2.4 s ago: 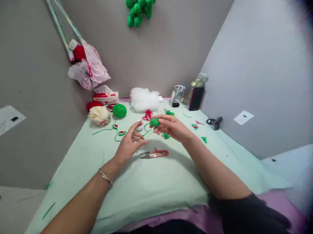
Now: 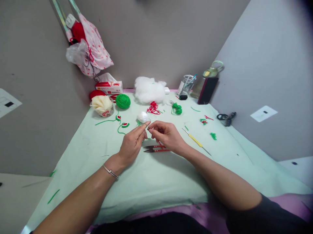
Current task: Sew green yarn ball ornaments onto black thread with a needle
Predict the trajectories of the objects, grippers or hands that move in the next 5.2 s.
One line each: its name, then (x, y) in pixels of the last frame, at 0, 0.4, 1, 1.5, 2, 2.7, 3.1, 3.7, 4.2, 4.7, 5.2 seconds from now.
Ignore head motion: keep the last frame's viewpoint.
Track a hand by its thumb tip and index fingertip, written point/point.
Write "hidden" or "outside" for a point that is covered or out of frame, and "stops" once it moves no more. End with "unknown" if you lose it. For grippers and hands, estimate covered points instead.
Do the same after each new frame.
left hand: (146, 131)/(153, 123) (145, 132)/(152, 124) (144, 132)/(149, 122) (144, 133)/(150, 123) (143, 132)/(149, 124) (145, 126)/(143, 127) (145, 126)/(144, 129) (143, 127)/(140, 129) (139, 126)/(137, 125) (141, 123)/(140, 129) (144, 127)/(146, 127)

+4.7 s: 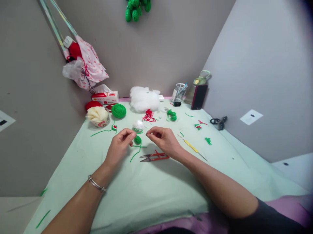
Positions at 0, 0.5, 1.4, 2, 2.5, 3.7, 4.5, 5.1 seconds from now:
orange thread snips: (155, 157) (155, 157) (138, 131) (145, 166) stops
silver sewing needle: (145, 135) (143, 137) hidden hidden (144, 141) (145, 137) (166, 112) hidden
green yarn strand: (138, 131) (132, 138) (108, 126) (124, 132) (138, 141) (150, 143) (161, 129) (171, 125)
short red yarn scrap: (157, 153) (157, 153) (145, 137) (146, 150) stops
left hand: (136, 133)/(135, 139) (139, 137)/(141, 137) (119, 122)/(120, 121) (134, 130)/(135, 131) (147, 141)/(147, 147) (147, 140)/(149, 139) (159, 173)/(161, 180) (160, 163)/(162, 165)
right hand: (148, 135)/(147, 138) (146, 137)/(145, 140) (131, 135)/(135, 137) (141, 143)/(136, 132) (145, 140)/(143, 141) (146, 137)/(148, 140) (167, 116)/(168, 118) (202, 122)/(204, 122)

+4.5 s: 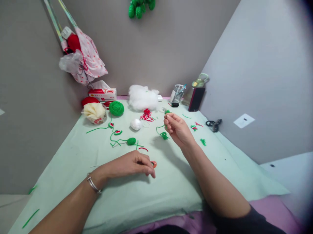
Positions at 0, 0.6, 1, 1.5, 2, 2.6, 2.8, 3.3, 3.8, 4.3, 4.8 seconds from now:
crocheted watermelon slice: (194, 128) (194, 128) (177, 139) (139, 136) (144, 139) (144, 139) (143, 140) (143, 141) stops
silver sewing needle: (164, 112) hidden hidden hidden hidden hidden hidden (153, 133) (149, 137) (149, 139) (145, 138)
green yarn strand: (159, 128) (168, 125) (174, 122) (150, 126) (148, 148) (144, 148) (143, 152) (152, 139) (155, 139) (153, 141) (152, 140)
left hand: (155, 171)/(157, 179) (157, 162)/(157, 164) (153, 152)/(152, 140) (143, 137)/(141, 135) (144, 141)/(144, 135) (143, 140)/(143, 141) (146, 142)/(143, 141) (144, 139)/(146, 141) (144, 139)/(145, 141) (147, 142)/(148, 144) (147, 141)/(146, 143)
right hand: (165, 116)/(166, 118) (198, 123)/(200, 123) (176, 123)/(176, 126) (153, 127)/(152, 129) (146, 141)/(146, 140) (145, 140)/(146, 141) (145, 140)/(146, 142) (154, 133)/(152, 134) (155, 134)/(150, 136) (152, 136)/(149, 139) (149, 142)/(144, 145)

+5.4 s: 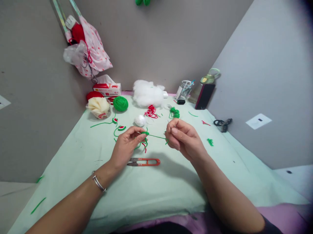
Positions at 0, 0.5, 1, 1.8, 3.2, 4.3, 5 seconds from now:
crocheted watermelon slice: (145, 134) (145, 133) (149, 136) (150, 136) (148, 137) (150, 139) (147, 143)
silver sewing needle: hidden hidden (154, 126) (156, 127) (154, 135) (153, 136) (154, 140)
green yarn strand: (157, 136) (158, 137) (149, 144) (150, 146) (153, 137) hidden (152, 142)
left hand: (147, 134)/(145, 133) (146, 133)/(145, 131) (150, 137)/(146, 136) (149, 138)/(147, 139) (148, 136)/(149, 136) (151, 138)/(151, 138) (152, 144)/(145, 141)
right hand: (171, 128)/(171, 133) (171, 131)/(166, 129) (155, 138)/(150, 137) (151, 140)/(153, 139) (161, 131)/(156, 133) (157, 137)/(151, 136) (161, 130)/(161, 133)

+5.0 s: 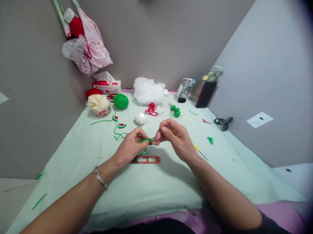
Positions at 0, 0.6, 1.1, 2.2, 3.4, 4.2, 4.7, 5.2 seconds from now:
silver sewing needle: (154, 138) (157, 134) (160, 132) (156, 139) hidden hidden (156, 135) (157, 138)
green yarn strand: (153, 140) (157, 132) (158, 135) (155, 140) hidden (160, 135) (157, 136) (157, 139)
left hand: (152, 142)/(145, 139) (151, 140)/(145, 139) (153, 140)/(152, 138) (152, 139)/(153, 140) (154, 142)/(148, 139) (153, 141)/(150, 139) stops
right hand: (162, 127)/(161, 131) (174, 118)/(173, 121) (164, 129)/(162, 131) (160, 136)/(156, 138) (154, 139)/(150, 142) (173, 121)/(171, 122) (163, 131)/(158, 134) (160, 135)/(156, 137)

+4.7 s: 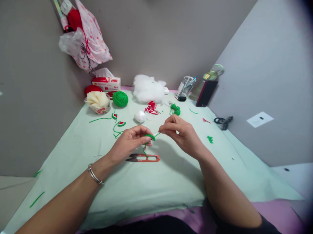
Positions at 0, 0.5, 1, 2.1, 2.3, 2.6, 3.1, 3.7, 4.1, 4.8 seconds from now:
right hand: (164, 129)/(159, 133) (161, 133)/(156, 135) (154, 139)/(148, 141) (164, 130)/(159, 132) (163, 131)/(158, 133) (162, 132)/(157, 135) (159, 134)/(155, 134) (159, 138)/(151, 141) (175, 120)/(173, 125) (163, 131)/(159, 134)

